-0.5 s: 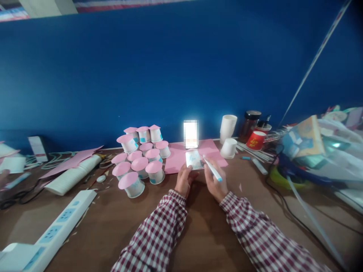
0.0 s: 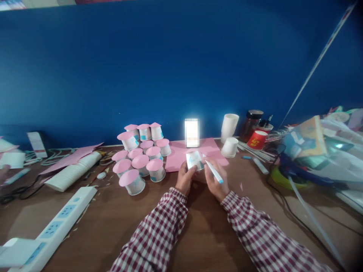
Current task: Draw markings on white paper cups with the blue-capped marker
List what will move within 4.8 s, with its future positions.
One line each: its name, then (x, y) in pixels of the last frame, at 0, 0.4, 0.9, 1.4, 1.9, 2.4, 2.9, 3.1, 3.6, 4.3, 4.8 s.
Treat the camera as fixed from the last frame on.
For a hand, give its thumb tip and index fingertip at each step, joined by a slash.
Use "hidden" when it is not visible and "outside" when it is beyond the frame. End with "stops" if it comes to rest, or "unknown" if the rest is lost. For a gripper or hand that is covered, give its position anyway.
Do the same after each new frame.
white paper cup with pink top: (195, 160) (193, 161) (193, 164) (193, 165) (190, 162) (203, 166) (213, 165) (213, 165) (218, 162) (195, 162) (192, 165)
white marker with blue end: (214, 171) (219, 166) (218, 170) (215, 172) (217, 171) (216, 174) (235, 160) (236, 158) (237, 159) (235, 161) (227, 163)
left hand: (196, 165)/(196, 160) (196, 165)/(193, 160) (200, 169)/(193, 160) (200, 170)/(191, 160) (190, 163)/(190, 159) (195, 165)/(190, 161) (196, 166)/(192, 161) (200, 169)/(195, 161) (222, 166)/(213, 155) (197, 164)/(192, 155) (193, 163)/(192, 158)
right hand: (207, 166)/(204, 161) (208, 160)/(208, 157) (206, 167)/(206, 164) (204, 168)/(204, 166) (206, 167)/(205, 163) (204, 168)/(204, 165) (225, 154)/(226, 151) (228, 152)/(229, 151) (230, 154)/(230, 151) (228, 154)/(227, 152) (218, 158)/(218, 156)

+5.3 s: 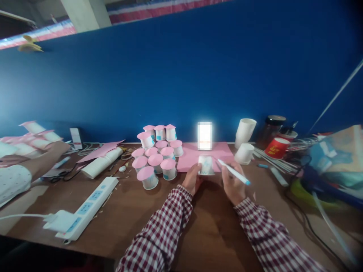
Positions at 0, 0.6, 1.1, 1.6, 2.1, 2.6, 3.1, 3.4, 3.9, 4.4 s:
white marker with blue end: (234, 172) (227, 176) (224, 178) (226, 177) (225, 175) (227, 175) stops
left hand: (201, 164)/(206, 163) (206, 167)/(208, 162) (207, 169)/(205, 164) (209, 170)/(205, 164) stops
right hand: (224, 167)/(224, 164) (217, 171)/(216, 167) (215, 173)/(215, 169) (216, 171)/(216, 168) stops

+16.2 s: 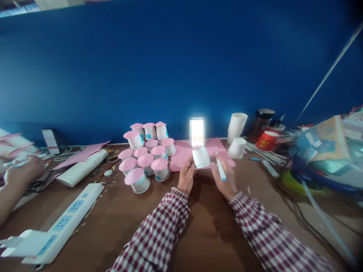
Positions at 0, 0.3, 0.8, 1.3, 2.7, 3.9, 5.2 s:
white paper cup with pink top: (200, 156) (202, 157) (203, 161) (193, 157) (192, 156) (198, 162) (198, 161)
white marker with blue end: (221, 168) (222, 169) (221, 167) (219, 169) (211, 177) (217, 176) (214, 175)
left hand: (197, 164)/(194, 154) (198, 163)/(196, 156) (206, 170)/(199, 160) (199, 165)/(187, 157) (188, 160)/(195, 161) (203, 169)/(196, 160) (204, 169)/(198, 160)
right hand: (213, 163)/(213, 156) (215, 162)/(213, 155) (216, 161)/(215, 155) (213, 164)/(212, 156) (205, 173)/(201, 166) (207, 171)/(206, 169) (206, 172)/(203, 170)

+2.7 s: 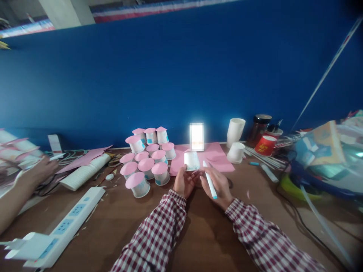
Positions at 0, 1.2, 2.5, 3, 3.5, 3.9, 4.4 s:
white paper cup with pink top: (192, 160) (197, 166) stops
white marker with blue end: (210, 181) (215, 180) (213, 179) (215, 177) (219, 175) stops
left hand: (187, 165)/(195, 165) (203, 174)/(195, 164) stops
right hand: (204, 178)/(200, 170) (206, 176)/(205, 173) (204, 176)/(202, 174) (207, 174)/(205, 172) (211, 172)/(209, 169) stops

